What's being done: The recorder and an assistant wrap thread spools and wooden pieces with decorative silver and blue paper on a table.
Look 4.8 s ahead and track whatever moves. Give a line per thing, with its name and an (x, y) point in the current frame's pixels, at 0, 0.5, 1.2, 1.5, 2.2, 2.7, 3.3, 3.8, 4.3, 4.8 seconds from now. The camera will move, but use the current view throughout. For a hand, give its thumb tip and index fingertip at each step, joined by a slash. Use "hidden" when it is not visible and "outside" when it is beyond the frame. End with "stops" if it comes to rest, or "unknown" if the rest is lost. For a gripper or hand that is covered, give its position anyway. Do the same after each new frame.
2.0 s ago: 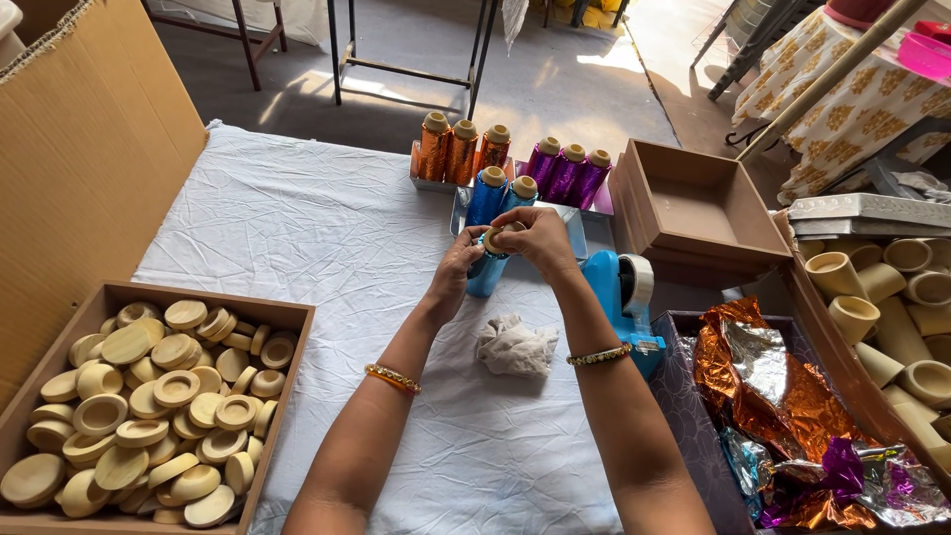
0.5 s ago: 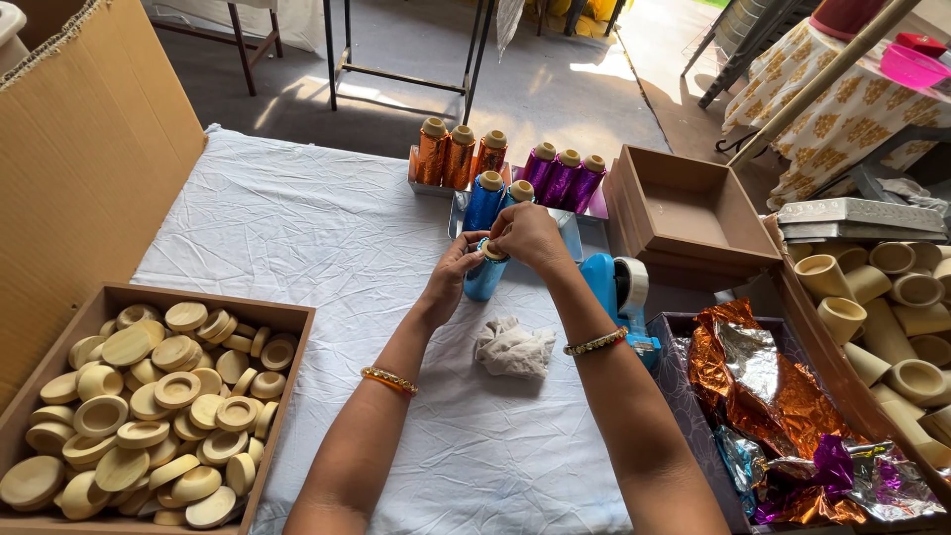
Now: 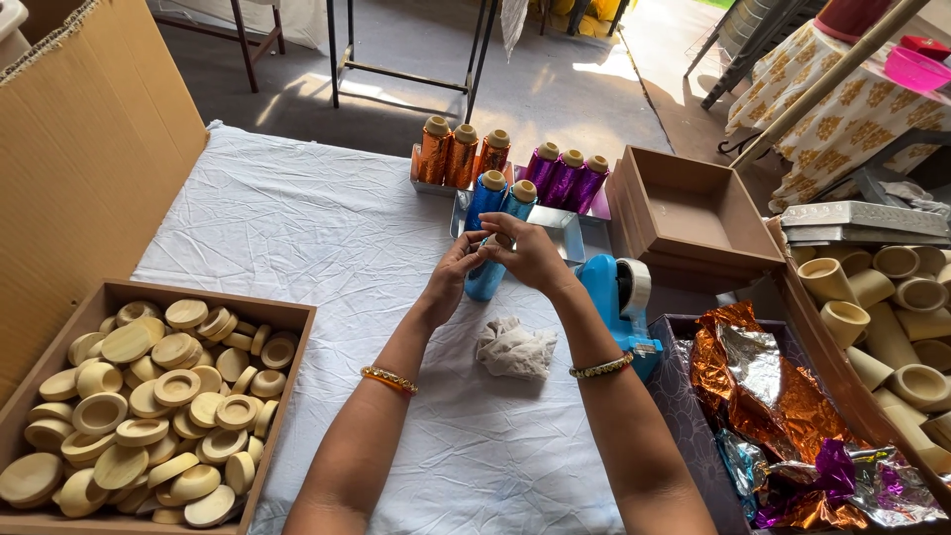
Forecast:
light blue foil-wrapped spool: (484, 275) (484, 276) (482, 276) (482, 275) (487, 267) (547, 219) (548, 210) (543, 215) stops
round wooden cap: (495, 245) (493, 248) (491, 248) (491, 247) (495, 242) (565, 192) (560, 185) stops
left hand: (484, 249)/(492, 234) (483, 251)/(492, 234) (480, 251)/(490, 233) (480, 249)/(489, 232) (471, 241)/(486, 229) (449, 229)/(468, 229) (450, 227)/(469, 229) (450, 226)/(470, 229) (454, 229)/(470, 228) (458, 233)/(470, 228)
right hand: (480, 251)/(481, 214) (492, 255)/(489, 231) (484, 268)/(486, 233) (483, 266)/(482, 233) (470, 277)/(519, 224) (529, 219)/(589, 176) (533, 205)/(587, 173) (529, 210)/(575, 182) (548, 214)/(562, 160) (547, 211)/(560, 160)

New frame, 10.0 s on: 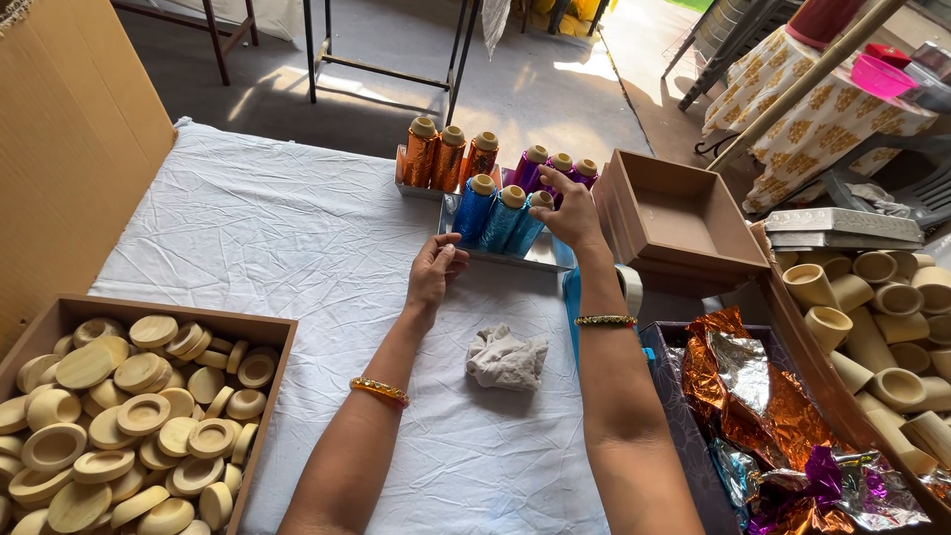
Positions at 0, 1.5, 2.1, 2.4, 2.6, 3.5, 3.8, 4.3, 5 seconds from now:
left hand: (450, 245)/(461, 238) (438, 245)/(446, 235) (440, 243)/(448, 234) (438, 243)/(447, 234) (438, 241)/(447, 233) (431, 239)/(440, 231) (433, 236)/(435, 238) (449, 266)/(445, 267) (443, 274)/(446, 274)
right hand: (529, 215)/(539, 165) (479, 228)/(478, 164) (499, 234)/(487, 174) (509, 232)/(510, 153) (531, 240)/(528, 192) (612, 148)/(617, 139) (478, 283)/(471, 280) (457, 333)/(459, 313) (520, 195)/(520, 175)

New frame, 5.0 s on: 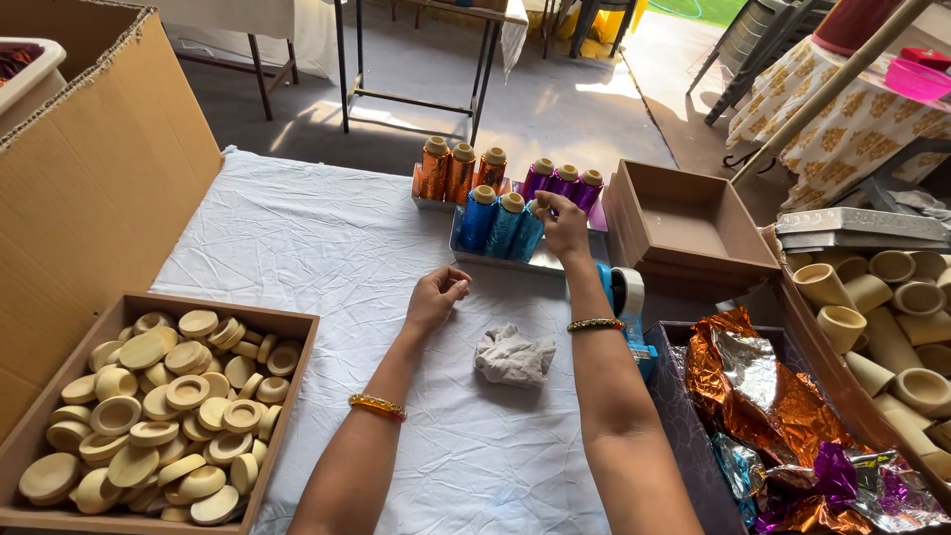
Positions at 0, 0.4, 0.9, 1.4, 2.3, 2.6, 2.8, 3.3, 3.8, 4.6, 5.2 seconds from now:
bare wooden tube: hidden hidden hidden hidden hidden hidden (860, 276) (818, 211) (467, 278) (481, 293) (499, 301)
crumpled white cloth: (514, 357) (514, 357) (514, 357) (514, 357) (514, 357) (514, 357) (514, 357) (514, 357) (514, 357) (505, 264) (523, 266)
left hand: (466, 281)/(468, 281) (465, 281)/(469, 281) (468, 279)/(468, 278) (464, 266)/(461, 284) (474, 275)/(469, 283) (477, 282)/(475, 285) (479, 284)/(477, 286) (478, 269)/(477, 272) (486, 277)/(475, 248) (479, 265)/(481, 259) (500, 277)/(502, 256)
right hand: (538, 207)/(537, 189) (541, 198)/(551, 171) (495, 323)/(486, 322) (537, 313)/(535, 309) (850, 295)/(861, 250) (839, 287)/(808, 244) (833, 296)/(835, 255) (846, 213)/(874, 185) (493, 307)/(510, 262) (503, 262)/(485, 246) (520, 275)/(523, 240)

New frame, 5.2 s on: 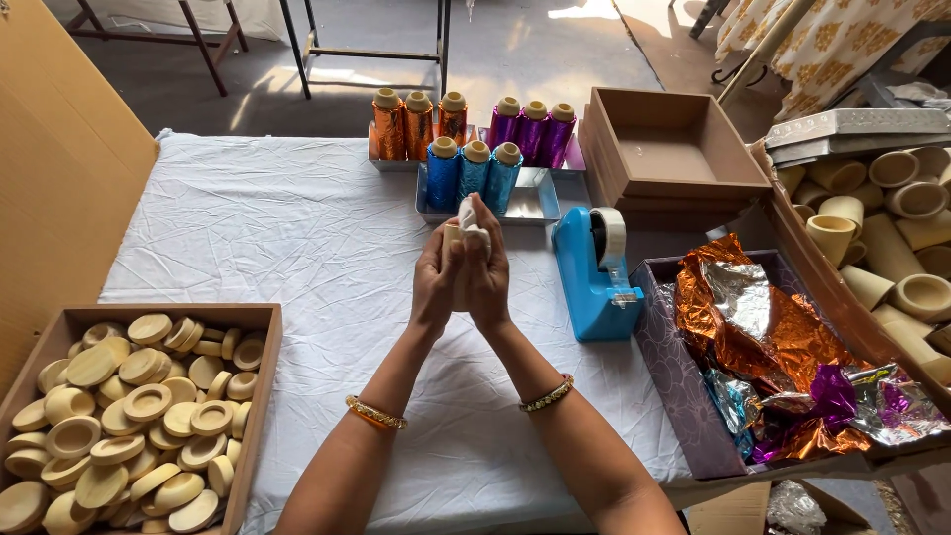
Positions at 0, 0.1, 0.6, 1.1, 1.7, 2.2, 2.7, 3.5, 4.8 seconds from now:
bare wooden tube: (459, 267) (459, 264) (460, 263) (427, 249) (439, 247) (438, 249) (474, 255) (449, 250) (421, 249)
crumpled white cloth: (474, 227) (482, 222) (473, 226) (433, 244) (440, 243) (470, 242) (493, 226) (466, 266) (447, 255)
left hand: (456, 241)/(459, 219) (472, 250)/(460, 217) (448, 241)/(461, 225) (404, 230)/(413, 210) (420, 231)/(419, 202) (445, 238)/(432, 215) (487, 251)/(468, 231) (450, 236)/(446, 211) (422, 233)/(403, 211)
right hand: (475, 238)/(476, 198) (489, 235)/(473, 208) (474, 241)/(486, 197) (433, 263)/(437, 220) (444, 260)/(452, 214) (471, 246)/(468, 227) (513, 230)/(492, 213) (477, 246)/(460, 231) (452, 250)/(439, 221)

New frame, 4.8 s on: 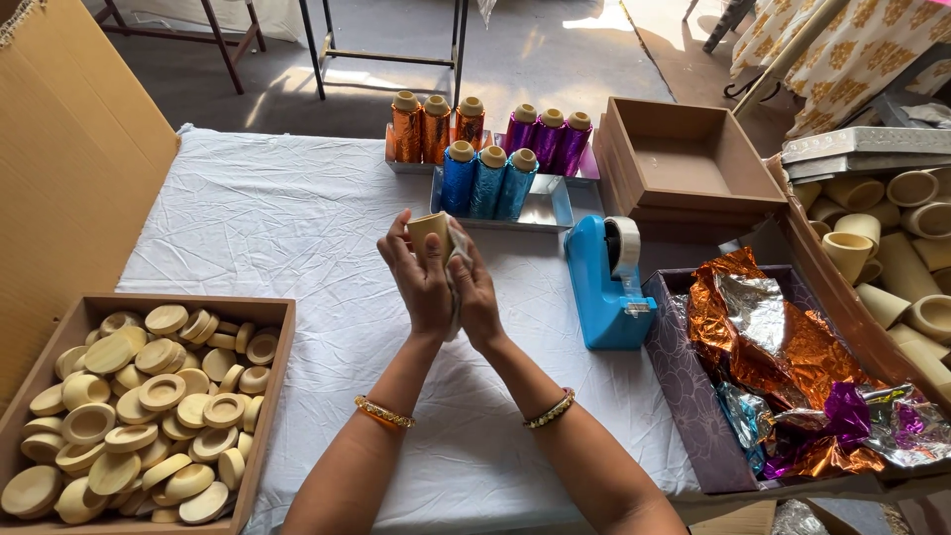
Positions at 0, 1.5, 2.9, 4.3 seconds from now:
bare wooden tube: (432, 253) (474, 273) (486, 255) (442, 265)
crumpled white cloth: (456, 260) (477, 270) (423, 227) (396, 239)
left hand: (434, 237)/(415, 215) (480, 269)/(482, 223) (426, 232)/(414, 231) (414, 228)/(411, 214)
right hand: (462, 255)/(450, 226) (466, 261)/(472, 246) (481, 271)/(486, 227) (440, 270)/(449, 231)

